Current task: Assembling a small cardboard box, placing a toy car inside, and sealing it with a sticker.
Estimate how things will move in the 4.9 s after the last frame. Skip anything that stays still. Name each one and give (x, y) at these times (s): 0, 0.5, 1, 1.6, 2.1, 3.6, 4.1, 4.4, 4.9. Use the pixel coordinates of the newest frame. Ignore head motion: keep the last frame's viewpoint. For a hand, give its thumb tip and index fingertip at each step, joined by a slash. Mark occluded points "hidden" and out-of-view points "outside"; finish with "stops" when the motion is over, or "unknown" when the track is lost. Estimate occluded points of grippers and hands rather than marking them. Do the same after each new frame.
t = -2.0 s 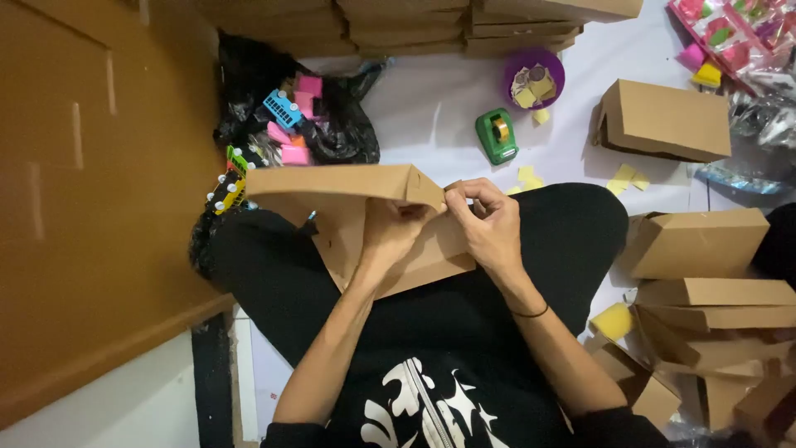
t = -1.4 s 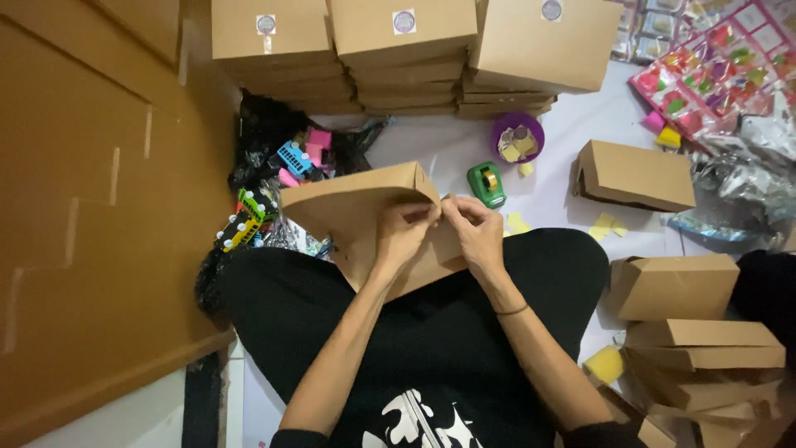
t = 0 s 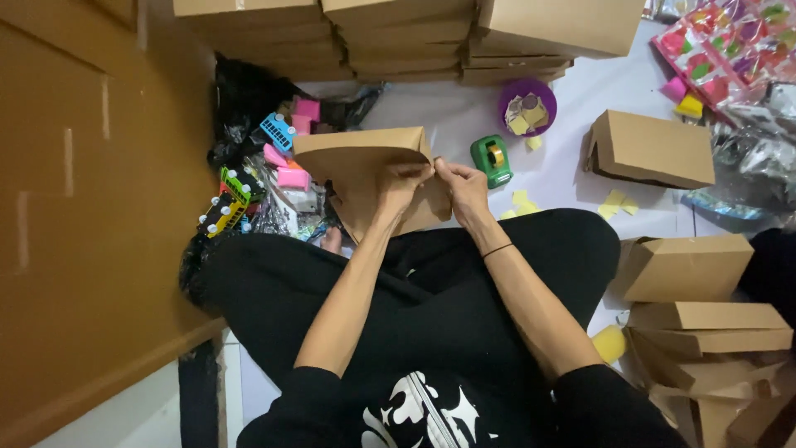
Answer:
left hand: (436, 166)/(427, 163) (432, 171)/(427, 167) (435, 166)/(429, 168) (440, 175)/(432, 170) (431, 167)/(427, 165) (431, 171)/(432, 170) (426, 172)/(429, 171) (428, 180)/(430, 179) (351, 205)/(328, 194)
right hand: (432, 160)/(436, 165) (428, 165)/(434, 169) (429, 164)/(431, 165) (427, 168)/(433, 170) (428, 168)/(435, 165) (439, 169)/(440, 171) stops

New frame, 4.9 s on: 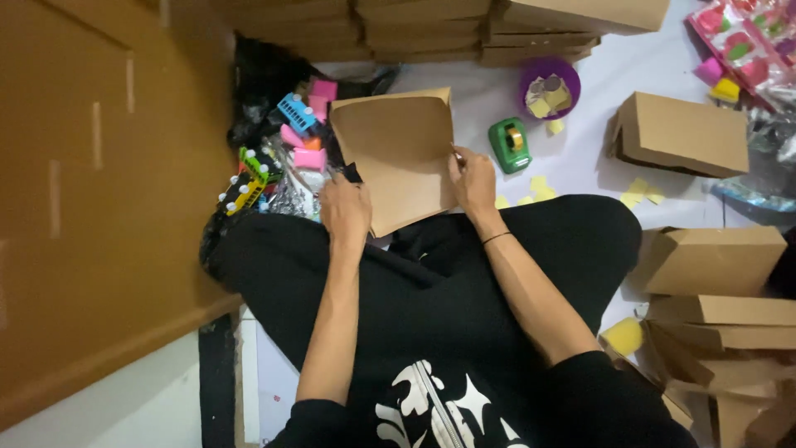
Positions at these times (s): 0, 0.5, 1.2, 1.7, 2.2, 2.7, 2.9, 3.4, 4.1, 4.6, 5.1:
brown cardboard box with hinged lid: (396, 159) (414, 149) (437, 133) (446, 148) (452, 150) (455, 161) (456, 157) (460, 142) (449, 147) (452, 148) (459, 149)
left hand: (363, 188)/(340, 177) (369, 173)/(367, 175) (376, 153)/(374, 149) (377, 151)/(375, 149) (391, 153)/(380, 148) (393, 156)/(384, 148) (396, 155)/(385, 146) (392, 152)/(386, 143) (388, 154)/(392, 157) (387, 161)/(394, 154) (396, 168)/(382, 162)
right hand: (450, 156)/(449, 151) (469, 143)/(465, 133) (381, 130)/(396, 128) (389, 145)/(394, 140) (395, 156)/(398, 145) (412, 161)/(408, 159) (402, 157)/(400, 153) (408, 148)/(406, 143) (393, 166)/(392, 153) (380, 161)/(390, 150) (404, 155)/(402, 152)

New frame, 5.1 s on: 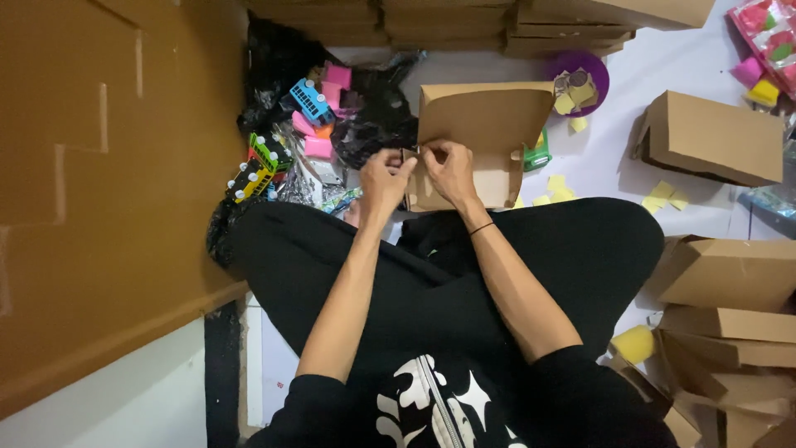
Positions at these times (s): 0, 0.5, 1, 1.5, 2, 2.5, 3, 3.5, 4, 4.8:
brown cardboard box with hinged lid: (480, 144) (480, 147) (481, 142) (480, 148) (482, 152) (483, 157) (480, 158) (477, 157) (451, 145) (446, 125)
left hand: (413, 161)/(400, 154) (417, 166)/(419, 158) (423, 154)/(417, 153) (420, 152)/(414, 153) (423, 155)/(419, 153) (426, 153)/(420, 152) (419, 154)/(418, 161) (415, 154)/(417, 158) (394, 153)/(393, 151) (392, 143)/(394, 140)
right hand: (423, 148)/(421, 145) (426, 153)/(424, 152) (422, 151)/(419, 150) (421, 147)/(424, 147) (417, 155)/(423, 150) (422, 150)/(424, 155) (416, 150)/(419, 164) (413, 154)/(421, 154) (454, 171)/(453, 167) (477, 136)/(489, 156)

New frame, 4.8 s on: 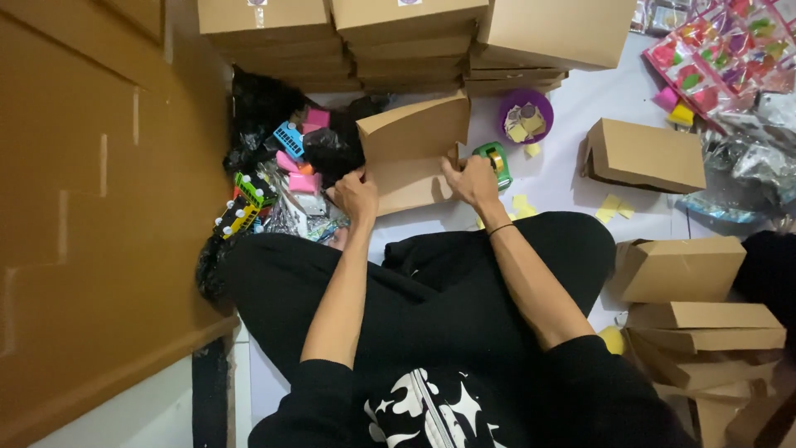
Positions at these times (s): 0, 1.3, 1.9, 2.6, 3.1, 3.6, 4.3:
brown cardboard box with hinged lid: (413, 156) (403, 169) (407, 162) (403, 162) (405, 154) stops
left hand: (365, 174)/(367, 171) (359, 183)/(360, 178) (362, 179)/(357, 174) (417, 208)/(411, 187) (455, 185)/(447, 181) (435, 186)/(434, 172) (437, 180)/(431, 178)
right hand: (441, 164)/(454, 180) (456, 168)/(457, 176) (452, 167)/(452, 177) (455, 167)/(457, 167) (455, 166)/(460, 167) (455, 162)/(459, 167) (452, 134)/(456, 118)

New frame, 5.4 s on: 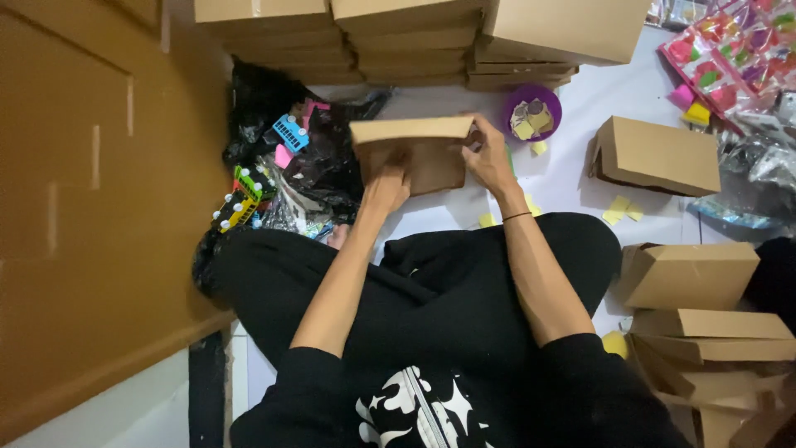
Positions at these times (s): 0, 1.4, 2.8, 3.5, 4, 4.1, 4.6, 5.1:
brown cardboard box with hinged lid: (413, 153) (386, 149) stops
blue toy bus: (291, 133) (287, 123) (317, 192) (430, 244) (610, 191) (712, 195) (450, 304) (489, 168)
small black plastic bag: (327, 177) (327, 177) (306, 179) (377, 404) (455, 264) (472, 291) (372, 394) (417, 224)
left hand: (411, 169)/(409, 167) (267, 242)/(273, 256) (288, 193)/(291, 189) (369, 345)/(406, 378) (362, 310)/(402, 319) (370, 314)/(407, 321) (375, 276)/(391, 307) (336, 175)/(350, 137)
right hand: (464, 147)/(458, 122) (287, 138)/(291, 116) (308, 189)/(316, 176) (452, 271)/(396, 247) (635, 214)/(588, 190) (593, 221)/(539, 198) (480, 318)/(436, 317) (476, 185)/(477, 196)

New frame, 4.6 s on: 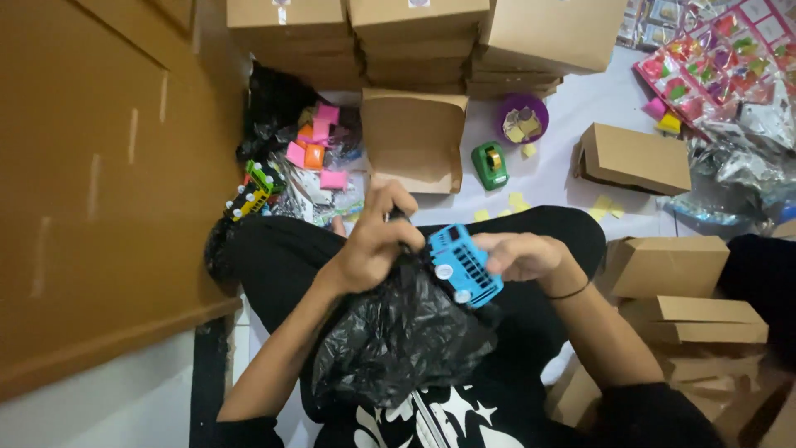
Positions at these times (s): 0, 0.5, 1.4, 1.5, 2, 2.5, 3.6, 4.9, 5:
blue toy bus: (464, 265) (499, 143) (433, 162) (439, 152) (455, 133) hidden hidden hidden hidden
small black plastic bag: (398, 333) (438, 188) (442, 185) (451, 171) (428, 175) (428, 160) (417, 155) (408, 164) (411, 164)
left hand: (405, 224)/(418, 252) (370, 141)/(381, 111) (420, 116)/(438, 104) (434, 129)/(454, 108) (402, 123)/(414, 124) (436, 155)/(429, 160) (414, 151)/(411, 147) (394, 179)/(396, 178) (390, 178)/(389, 170)
right hand: (492, 272)/(452, 273) (491, 150)/(490, 164) (428, 147)/(434, 150) (415, 149)/(416, 145) (471, 123)/(435, 136) (432, 185)/(438, 187) (424, 195)/(406, 131) (423, 190)/(422, 147) (424, 182)/(427, 138)

